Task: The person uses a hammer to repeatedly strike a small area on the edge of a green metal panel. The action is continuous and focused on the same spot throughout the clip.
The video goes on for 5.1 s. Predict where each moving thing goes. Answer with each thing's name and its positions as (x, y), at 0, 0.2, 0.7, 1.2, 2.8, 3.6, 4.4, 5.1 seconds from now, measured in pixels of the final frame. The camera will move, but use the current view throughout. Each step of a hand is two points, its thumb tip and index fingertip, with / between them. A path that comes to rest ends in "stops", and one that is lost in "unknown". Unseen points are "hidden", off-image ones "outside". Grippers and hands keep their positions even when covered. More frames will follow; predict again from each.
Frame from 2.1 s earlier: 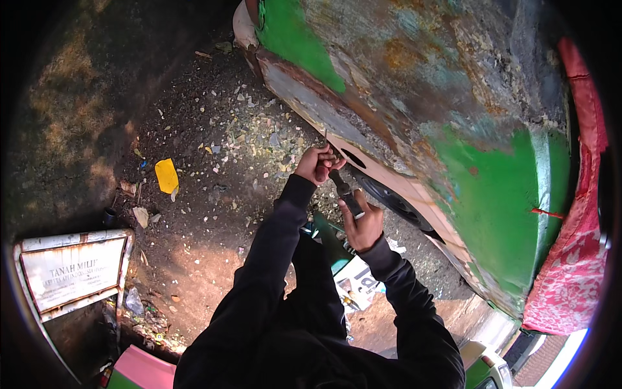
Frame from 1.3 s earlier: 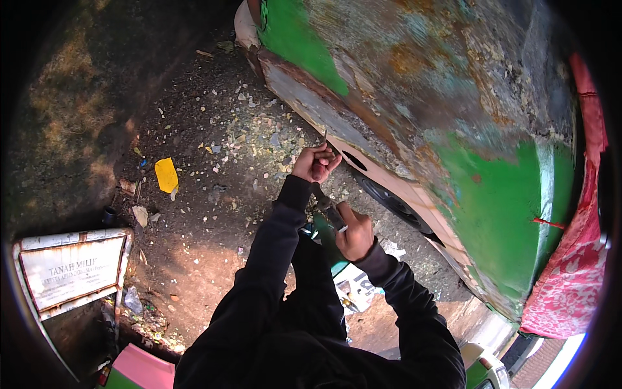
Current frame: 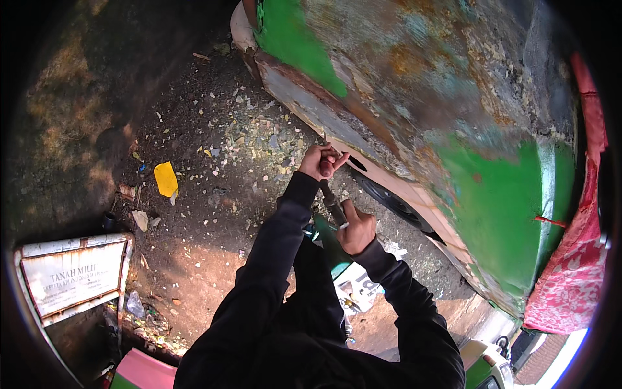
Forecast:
metal hammer: (331, 202) (334, 191) (350, 200) (336, 207) (341, 205) (343, 202) (314, 191) (318, 212)
right hand: (337, 213)/(344, 209) (343, 205)/(346, 198) (350, 214)/(353, 210) (340, 221)/(342, 215) (345, 219)/(352, 212) (344, 216)/(348, 212) (324, 202)/(330, 199) (325, 224)/(327, 213)

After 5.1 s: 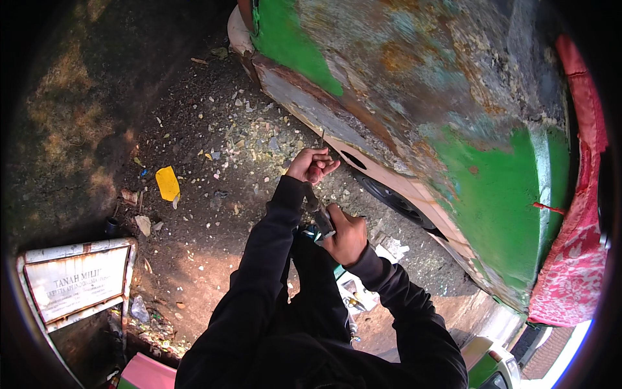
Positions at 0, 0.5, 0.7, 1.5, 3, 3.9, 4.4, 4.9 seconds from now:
metal hammer: (317, 210) (318, 214) (321, 197) (317, 208) (333, 206) (320, 199) (326, 203) (329, 217)
right hand: (324, 222)/(326, 211) (323, 226)/(329, 217) (327, 208)/(336, 204) (320, 214)/(329, 208) (334, 222)/(338, 211) (329, 216)/(334, 202) (332, 222)/(336, 208) (329, 216)/(336, 213)

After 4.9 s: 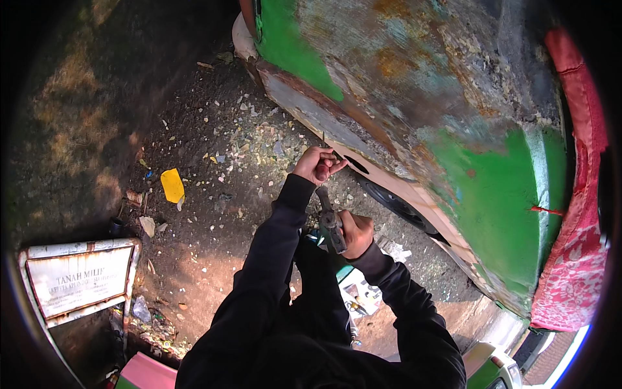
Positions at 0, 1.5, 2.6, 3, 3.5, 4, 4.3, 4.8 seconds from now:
metal hammer: (329, 220) (299, 216) (320, 196) (325, 210) (330, 210) (316, 211) (320, 220) (321, 214)
left hand: (332, 147)/(321, 155) (319, 149)/(310, 155) (330, 150)/(317, 155) (330, 152)/(317, 157) (332, 152)/(324, 158) (329, 149)/(314, 156) stops
right hand: (330, 218)/(337, 216) (305, 222)/(319, 218) (334, 218)/(332, 203) (326, 220)/(333, 214) (330, 221)/(338, 215) (321, 220)/(328, 218) (322, 221)/(330, 215) (324, 221)/(334, 216)

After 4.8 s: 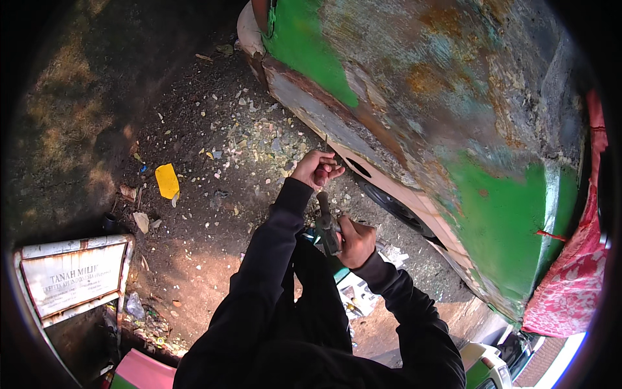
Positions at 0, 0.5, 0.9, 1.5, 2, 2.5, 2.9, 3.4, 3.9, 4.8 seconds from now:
metal hammer: (327, 223) (343, 199) (357, 205) (333, 230) (330, 206) (328, 200) (339, 205) (338, 219) (311, 211) (327, 208)
right hand: (329, 231)/(339, 226) (347, 219)/(355, 207) (351, 226)/(362, 210) (333, 236)/(340, 229) (330, 216)/(341, 216) (333, 213)/(341, 208) (342, 224)/(348, 206) (342, 236)/(346, 223) (319, 225)/(329, 219) (332, 219)/(338, 210)

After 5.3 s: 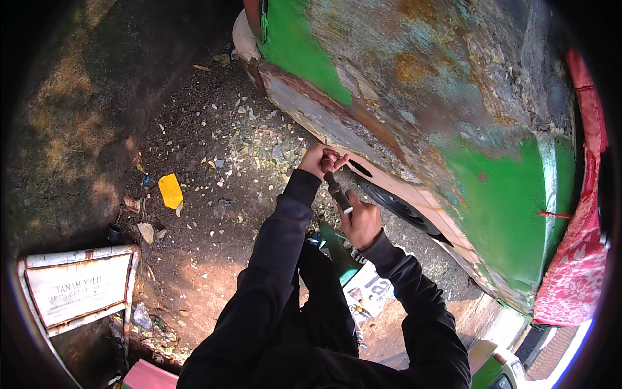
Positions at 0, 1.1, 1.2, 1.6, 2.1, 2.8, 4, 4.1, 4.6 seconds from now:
metal hammer: (336, 191) (326, 206) (329, 218) (326, 198) (332, 192) (346, 203) (349, 191) (352, 194) (371, 202)
red-handled chisel: (327, 157) (330, 165) (324, 162) (326, 159) (327, 156) (328, 163) (339, 162) (341, 162) (326, 167)
left hand: (334, 145)/(327, 150) (340, 159)/(330, 165) (333, 154)/(321, 160) (336, 152)/(330, 157) (334, 148)/(330, 151) (337, 154)/(328, 158) (343, 153)/(339, 157) (343, 153)/(340, 158) (334, 157)/(325, 164)
right hand: (345, 210)/(348, 192) (335, 217)/(342, 211) (332, 228)/(337, 219) (333, 215)/(340, 201) (336, 208)/(343, 201) (341, 221)/(350, 204) (353, 216)/(357, 206) (353, 213)/(357, 203) (362, 213)/(360, 211)

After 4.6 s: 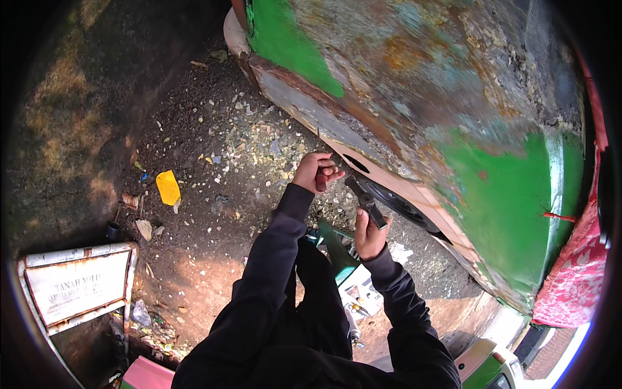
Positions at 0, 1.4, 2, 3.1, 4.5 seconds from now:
metal hammer: (366, 200) (318, 197) (315, 208) (315, 224) (297, 203)
red-handled chisel: (321, 163) (309, 152) (312, 162) (314, 162) (309, 155)
left hand: (329, 153)/(320, 161) (319, 143)/(307, 148) (323, 153)/(307, 160) (325, 152)/(309, 159) (315, 144)/(305, 152)
right hand: (357, 212)/(355, 209) (322, 214)/(328, 197) (319, 225)/(323, 209) (319, 224)/(324, 213) (306, 212)/(313, 207)

